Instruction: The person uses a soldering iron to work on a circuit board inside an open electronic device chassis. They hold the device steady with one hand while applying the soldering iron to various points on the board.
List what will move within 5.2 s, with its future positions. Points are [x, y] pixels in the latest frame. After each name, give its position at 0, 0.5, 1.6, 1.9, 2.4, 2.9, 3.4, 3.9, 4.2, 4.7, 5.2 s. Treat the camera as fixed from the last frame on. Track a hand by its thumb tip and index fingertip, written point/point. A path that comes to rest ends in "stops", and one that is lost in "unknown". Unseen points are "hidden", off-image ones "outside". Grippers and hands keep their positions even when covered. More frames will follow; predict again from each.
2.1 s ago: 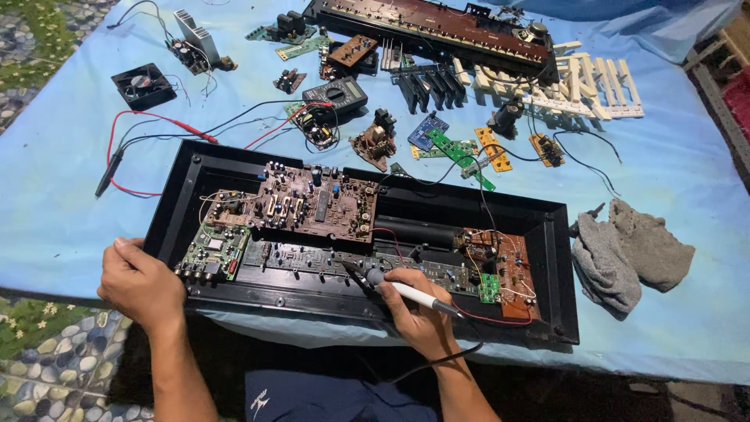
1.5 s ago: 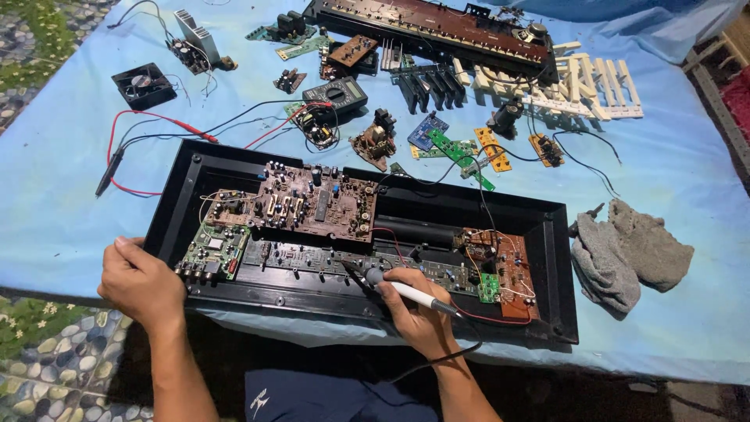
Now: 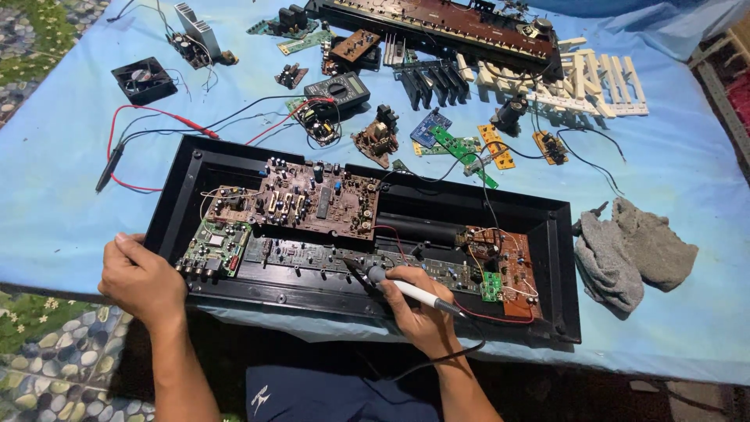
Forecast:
white and grey soldering iron: [397, 284] [397, 284] [397, 284] [397, 284] [396, 284] [398, 284] [398, 284] [427, 291] [477, 297] [461, 300] [458, 300]
right hand: [382, 285]/[389, 274] [382, 285]/[390, 273] [382, 285]/[390, 274] [382, 285]/[389, 274] [382, 285]/[388, 274] [384, 284]/[391, 272] [383, 282]/[390, 271] [414, 286]/[420, 277] [460, 289]/[468, 282] [449, 291]/[454, 286] [445, 288]/[451, 286]

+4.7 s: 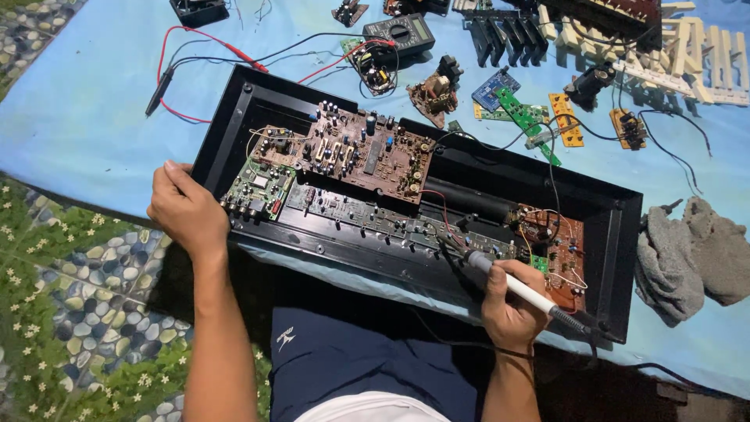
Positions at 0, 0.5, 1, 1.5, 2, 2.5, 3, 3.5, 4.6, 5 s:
white and grey soldering iron: [507, 280] [504, 280] [502, 278] [503, 275] [494, 265] stops
left hand: [170, 164]/[191, 173] [171, 165]/[190, 174] [170, 165]/[189, 175] [170, 166]/[188, 175] [164, 166]/[181, 172] [180, 162]/[192, 165] [168, 185]/[171, 173] [165, 176]/[176, 169] [166, 182]/[178, 170] [170, 185]/[180, 173]
right hand: [495, 269]/[502, 265] [492, 265]/[498, 264] [491, 263]/[497, 264] [492, 259]/[497, 260] [482, 251]/[487, 247] stops

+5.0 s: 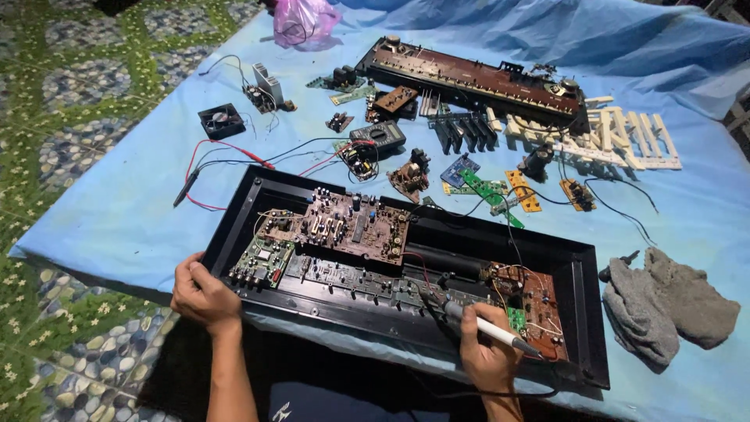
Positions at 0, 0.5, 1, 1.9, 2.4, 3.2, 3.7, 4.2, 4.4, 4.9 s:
white and grey soldering iron: [478, 324] [481, 327] [510, 339] [538, 367] [536, 406] outside outside outside outside outside
left hand: [193, 267]/[202, 256] [199, 269]/[206, 258] [200, 271]/[207, 261] [203, 272]/[209, 261] [202, 275]/[211, 263] stops
right hand: [466, 312]/[470, 309] [469, 315]/[472, 312] [497, 324]/[502, 323] [529, 348]/[534, 351] [528, 386]/[535, 388] outside [634, 420]/[639, 421] [632, 415]/[634, 416] [631, 412]/[633, 413] [629, 409]/[632, 410]

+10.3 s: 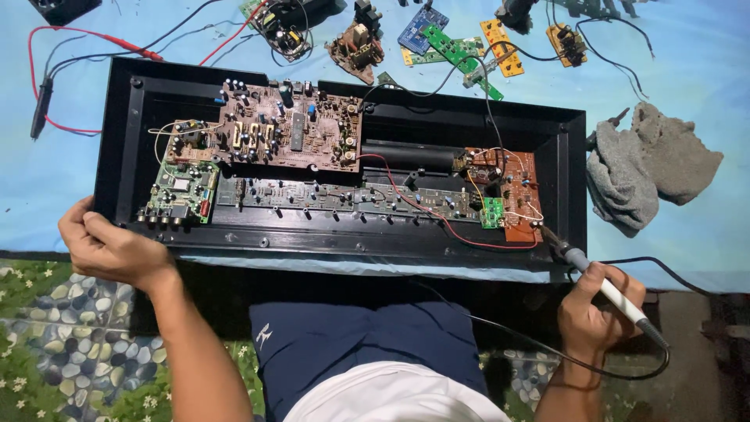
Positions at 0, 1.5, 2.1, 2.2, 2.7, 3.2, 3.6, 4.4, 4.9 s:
white and grey soldering iron: [602, 284] [603, 287] [604, 287] [603, 287] [602, 286] [602, 286] [602, 285] [598, 272] [587, 262]
right hand: [599, 264]/[603, 270] [600, 268]/[603, 274] [599, 271]/[604, 274] [599, 271]/[602, 273] [599, 270]/[601, 274] [598, 269]/[601, 275] [598, 266]/[601, 272] [591, 253]/[595, 260] [580, 244]/[582, 250]

